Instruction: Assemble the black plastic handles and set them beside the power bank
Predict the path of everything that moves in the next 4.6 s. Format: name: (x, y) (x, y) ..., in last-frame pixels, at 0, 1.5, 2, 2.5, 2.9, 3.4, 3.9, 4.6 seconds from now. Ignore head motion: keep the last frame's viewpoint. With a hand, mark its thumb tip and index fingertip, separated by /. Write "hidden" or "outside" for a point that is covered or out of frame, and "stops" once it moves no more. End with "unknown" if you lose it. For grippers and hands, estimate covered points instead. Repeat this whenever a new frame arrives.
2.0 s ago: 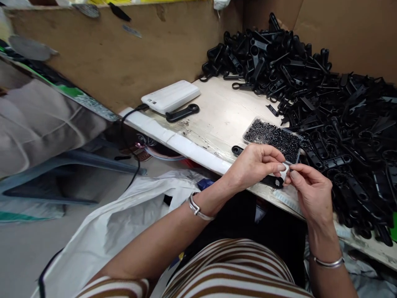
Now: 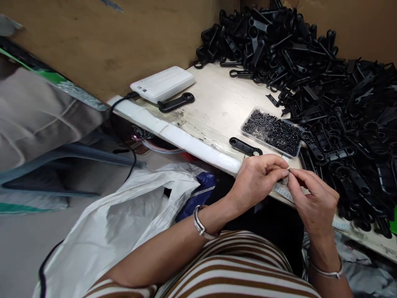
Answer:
black plastic handle with ring end: hidden (277, 178) (274, 178) (277, 177) (277, 176) (274, 172) (280, 174) (317, 166)
left hand: (287, 172)/(287, 170) (267, 181)/(267, 180) (265, 181)/(265, 182) (264, 181)/(266, 182) (263, 179)/(266, 181) (264, 175)/(267, 178) (272, 179)/(275, 178) (240, 144)/(245, 150)
right hand: (292, 174)/(286, 172) (276, 185)/(280, 190) unknown

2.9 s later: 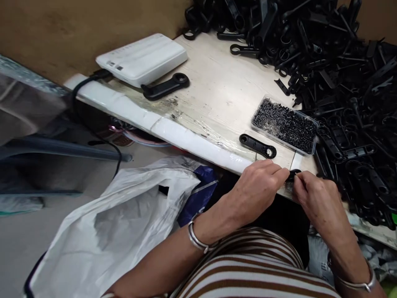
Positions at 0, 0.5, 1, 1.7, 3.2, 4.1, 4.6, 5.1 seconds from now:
black plastic handle with ring end: (292, 175) (292, 172) (301, 176) (338, 166) hidden hidden hidden hidden
black plastic handle with ring end: (257, 147) (257, 147) (257, 147) (264, 148) (282, 165) (287, 164) stops
left hand: (279, 180)/(282, 182) (282, 177)/(284, 180) (295, 184)/(300, 184) (253, 142)/(257, 148) (271, 170)/(272, 165) (275, 125)/(274, 136) (277, 122)/(286, 123) (281, 134)/(288, 129)
right hand: (296, 178)/(296, 190) (303, 177)/(301, 175) (301, 177)/(303, 168) (347, 161)/(351, 140) (297, 176)/(291, 171) (307, 159)/(298, 156) (295, 133)/(292, 136) (299, 131)/(294, 134)

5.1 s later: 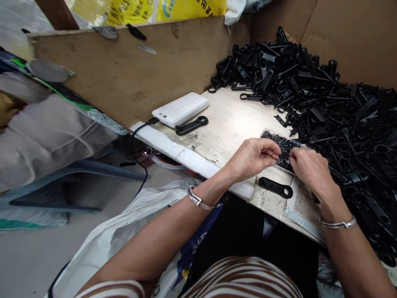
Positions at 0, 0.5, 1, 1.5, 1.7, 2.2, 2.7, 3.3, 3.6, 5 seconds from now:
black plastic handle with ring end: (275, 187) (275, 187) (275, 187) (275, 187) (275, 187) (275, 187) (275, 187) (284, 192) (284, 192) (288, 196)
tiny pin with spring: hidden (290, 167) (291, 171) (294, 176) (295, 177) (294, 180) (295, 181) (294, 186) (296, 191) hidden
left hand: (276, 161)/(281, 157) (281, 165)/(285, 161) (290, 173)/(291, 169) (292, 178)/(294, 175) (291, 180)/(294, 177) (289, 182)/(296, 181) (291, 184)/(297, 179) (283, 191)/(289, 184) (269, 189)/(277, 191) (279, 196)/(287, 197)
right hand: (295, 157)/(292, 160) (292, 169)/(292, 167) (298, 175)/(299, 173) (296, 181)/(296, 175) (294, 181)/(298, 176) (299, 185)/(294, 180) (298, 186)/(295, 183) (297, 188)/(297, 186) (301, 193)/(298, 194) (297, 205)/(290, 206)

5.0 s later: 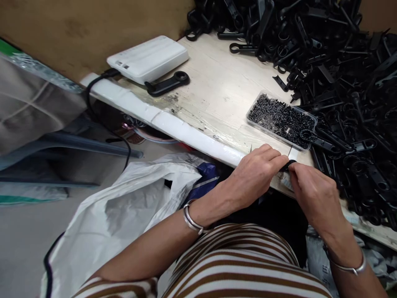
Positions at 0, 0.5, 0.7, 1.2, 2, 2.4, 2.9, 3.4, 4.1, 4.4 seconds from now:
black plastic handle with ring end: (286, 166) (284, 166) (284, 166) (284, 167) (284, 167) (290, 163) (286, 153) (272, 146) (253, 138) (253, 138)
tiny pin with spring: hidden hidden hidden hidden hidden (306, 169) hidden hidden (298, 170) (299, 171)
left hand: (276, 166)/(284, 168) (272, 166)/(283, 167) (273, 166)/(283, 167) (275, 165)/(281, 170) (275, 165)/(281, 170) (279, 165)/(287, 167) (281, 172)/(289, 171) (273, 151)/(274, 152) (282, 159)/(281, 164) (284, 161)/(291, 165)
right hand: (294, 175)/(287, 176) (293, 169)/(289, 168) (294, 170)/(289, 168) (291, 169)/(287, 166) (290, 169)/(285, 172) (310, 172)/(308, 170) (305, 178)/(299, 173) (299, 177)/(295, 176) (299, 174)/(300, 171) (299, 174)/(300, 170)

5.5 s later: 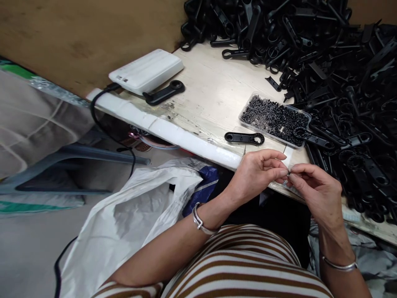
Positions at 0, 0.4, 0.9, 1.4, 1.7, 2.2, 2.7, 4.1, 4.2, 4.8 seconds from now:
black plastic handle with ring end: (244, 138) (244, 138) (244, 138) (248, 138) (280, 162) (286, 170) (285, 170) (291, 158) (280, 156) (268, 158)
tiny pin with spring: (289, 172) (289, 171) (288, 175) (293, 173) (298, 172) (296, 174) (292, 172) (308, 176) (308, 176) (304, 177)
left hand: (293, 174)/(286, 160) (291, 173)/(286, 161) (281, 173)/(284, 164) (239, 140)/(242, 146) (269, 164)/(272, 171) (275, 174)/(278, 182) (274, 175)/(278, 181) (279, 173)/(290, 171) (270, 166)/(277, 164) (295, 172)/(298, 174)
right hand: (290, 175)/(290, 173) (293, 175)/(287, 174) (293, 176)/(289, 177) (297, 176)/(295, 180) (302, 175)/(300, 177) (300, 176)/(298, 178) (294, 176)/(293, 183) (312, 180)/(307, 181) (311, 179)/(307, 181) (308, 180)/(304, 182)

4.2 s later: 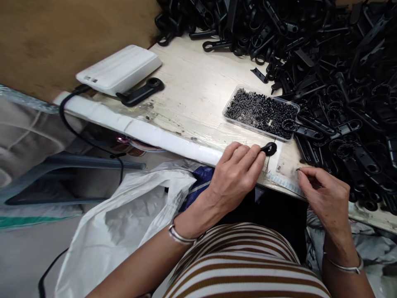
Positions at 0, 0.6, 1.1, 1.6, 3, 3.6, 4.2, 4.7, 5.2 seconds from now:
black plastic handle with ring end: (266, 150) (253, 153) (253, 153) (253, 153) (275, 167) stops
tiny pin with spring: (298, 169) (294, 171) (289, 178) (286, 178) (291, 170) (283, 169) hidden hidden hidden
left hand: (256, 161)/(265, 159) (284, 167)/(288, 168) (287, 177)/(284, 167) (288, 178)/(283, 171) (266, 174)/(268, 176) (260, 173)/(264, 183) stops
right hand: (302, 172)/(298, 175) (298, 173)/(295, 175) (293, 181)/(290, 185) (290, 184)/(284, 184) (295, 172)/(292, 176) (287, 174)/(285, 177) (285, 171)/(281, 173) (285, 169)/(286, 179) (289, 173)/(283, 177)

